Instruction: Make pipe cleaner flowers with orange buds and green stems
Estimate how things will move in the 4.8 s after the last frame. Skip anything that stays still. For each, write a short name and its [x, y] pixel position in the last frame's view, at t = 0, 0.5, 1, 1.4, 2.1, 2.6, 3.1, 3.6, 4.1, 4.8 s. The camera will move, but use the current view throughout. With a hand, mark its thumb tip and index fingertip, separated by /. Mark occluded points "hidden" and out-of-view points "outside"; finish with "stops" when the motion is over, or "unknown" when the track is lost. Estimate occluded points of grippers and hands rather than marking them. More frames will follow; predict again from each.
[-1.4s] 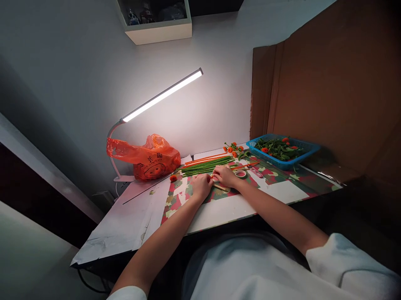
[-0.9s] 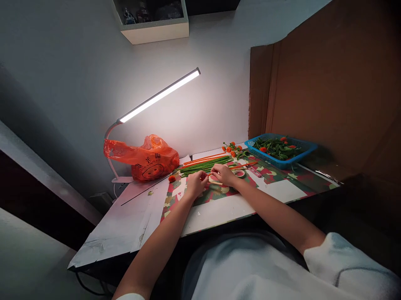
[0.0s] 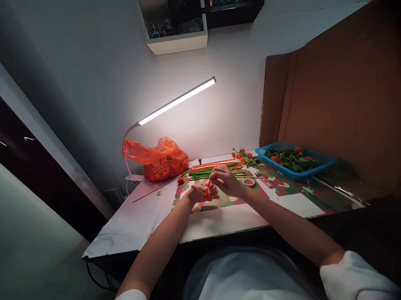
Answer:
orange pipe cleaner: [208, 190] [218, 178] [218, 181] [219, 186] [219, 186] [218, 186] [217, 185] [218, 186] [218, 186] [219, 178]
thin wooden stick: [207, 191] [220, 187] [222, 188] [221, 190] [222, 190] [218, 191] [219, 190] [218, 191] [219, 189] [221, 171]
left hand: [213, 184]/[207, 192] [217, 181]/[215, 183] [216, 182]/[216, 185] [219, 186]/[218, 187] [220, 186]/[218, 187] [218, 186]/[216, 187] [218, 183]/[217, 188] [219, 184]/[219, 188] [218, 189]/[217, 190] [215, 177]/[209, 185]
right hand: [211, 179]/[212, 184] [219, 175]/[220, 178] [221, 178]/[223, 182] [220, 178]/[224, 183] [222, 179]/[223, 182] [222, 178]/[221, 181] [223, 178]/[223, 182] [223, 178]/[222, 181] [223, 178]/[224, 182] [224, 178]/[225, 183]

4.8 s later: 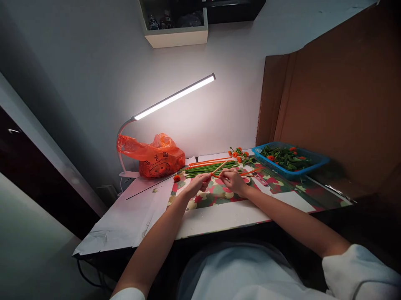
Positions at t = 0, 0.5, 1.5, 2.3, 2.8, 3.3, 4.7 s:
orange pipe cleaner: [216, 176] [215, 184] [216, 183] [216, 177] [215, 178] [216, 181] [214, 180]
thin wooden stick: [218, 168] [224, 184] [219, 182] [221, 172] [221, 171] [224, 179] [217, 180]
left hand: [212, 174]/[206, 182] [215, 185]/[208, 192] [217, 186]/[217, 188] [215, 177]/[216, 180] [214, 174]/[212, 181] [216, 179]/[212, 185] [215, 180]/[212, 187]

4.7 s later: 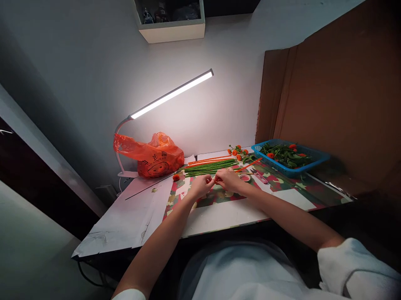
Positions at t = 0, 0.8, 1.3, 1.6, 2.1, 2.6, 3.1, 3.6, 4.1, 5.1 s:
thin wooden stick: [216, 178] [218, 172] [220, 168] [221, 168] [224, 170] [225, 187] [223, 175] [221, 168] [224, 185] [224, 176]
left hand: [214, 179]/[212, 186] [213, 175]/[215, 178] [213, 172]/[216, 176] [216, 172]/[215, 175] [216, 174]/[215, 178] [220, 185]/[216, 190] [215, 176]/[214, 180] [214, 172]/[212, 176] [216, 182]/[213, 187] [214, 177]/[211, 181]

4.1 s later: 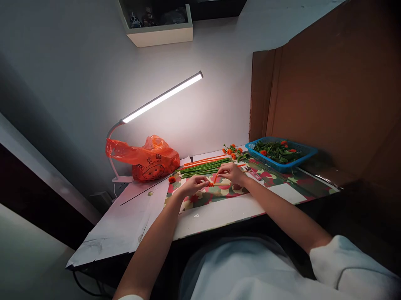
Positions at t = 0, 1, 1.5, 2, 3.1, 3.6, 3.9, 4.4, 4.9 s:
orange pipe cleaner: [214, 181] [212, 178] [213, 181] [211, 177] [212, 175] [213, 180] [212, 176] [209, 171] [215, 171]
thin wooden stick: [219, 184] [219, 175] [218, 183] [217, 176] [219, 173] [219, 181] [218, 175] [214, 166] [220, 173]
left hand: [211, 182]/[208, 187] [209, 177]/[207, 181] [211, 182]/[207, 187] [210, 177]/[208, 180] [208, 175]/[206, 180] [211, 181]/[209, 184] [209, 176]/[208, 180] [202, 171]/[202, 176] [207, 175]/[207, 177]
right hand: [216, 175]/[217, 177] [215, 176]/[217, 177] [217, 177]/[217, 180] [216, 175]/[216, 178] [215, 175]/[216, 175] [217, 175]/[219, 176] [215, 175]/[219, 178] [218, 174]/[220, 175] [230, 156]/[227, 154]

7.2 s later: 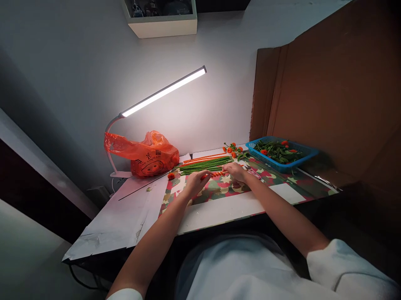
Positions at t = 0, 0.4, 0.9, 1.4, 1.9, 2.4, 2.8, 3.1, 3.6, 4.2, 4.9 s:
left hand: [211, 175]/[212, 176] [211, 171]/[212, 173] [209, 170]/[208, 175] [211, 179]/[210, 182] [211, 177]/[210, 178] [207, 170]/[206, 174] [207, 171]/[207, 174] [208, 172]/[207, 175] [210, 176]/[208, 178] [208, 172]/[204, 176] [208, 175]/[203, 178]
right hand: [221, 165]/[224, 175] [219, 168]/[224, 173] [220, 166]/[220, 170] [219, 174]/[222, 175] [217, 172]/[220, 174] [219, 169]/[219, 172] [218, 170]/[219, 172] [219, 171]/[219, 171] [219, 169]/[221, 171] stops

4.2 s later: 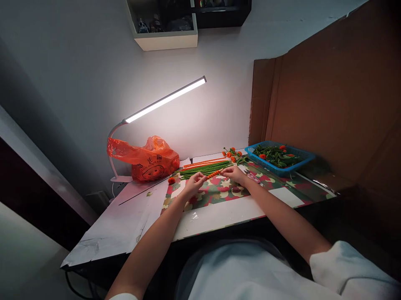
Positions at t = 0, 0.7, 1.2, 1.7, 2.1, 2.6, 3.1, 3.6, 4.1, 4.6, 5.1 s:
orange pipe cleaner: [214, 174] [213, 178] [213, 174] [213, 180] [214, 181] [213, 171] [214, 173] [215, 172] [214, 173] [208, 180] [210, 180]
thin wooden stick: [219, 172] [219, 176] [218, 172] [219, 179] [220, 181] [218, 168] [219, 171] [219, 170] [219, 171] [219, 173] [220, 174]
right hand: [219, 174]/[220, 175] [221, 173]/[223, 176] [220, 173]/[221, 173] [221, 179]/[222, 177] [223, 178]/[221, 179] [220, 170]/[221, 169] [221, 168]/[221, 169] [221, 166]/[221, 170] [221, 167]/[223, 170] [212, 176]/[215, 179] [210, 179]/[213, 181]

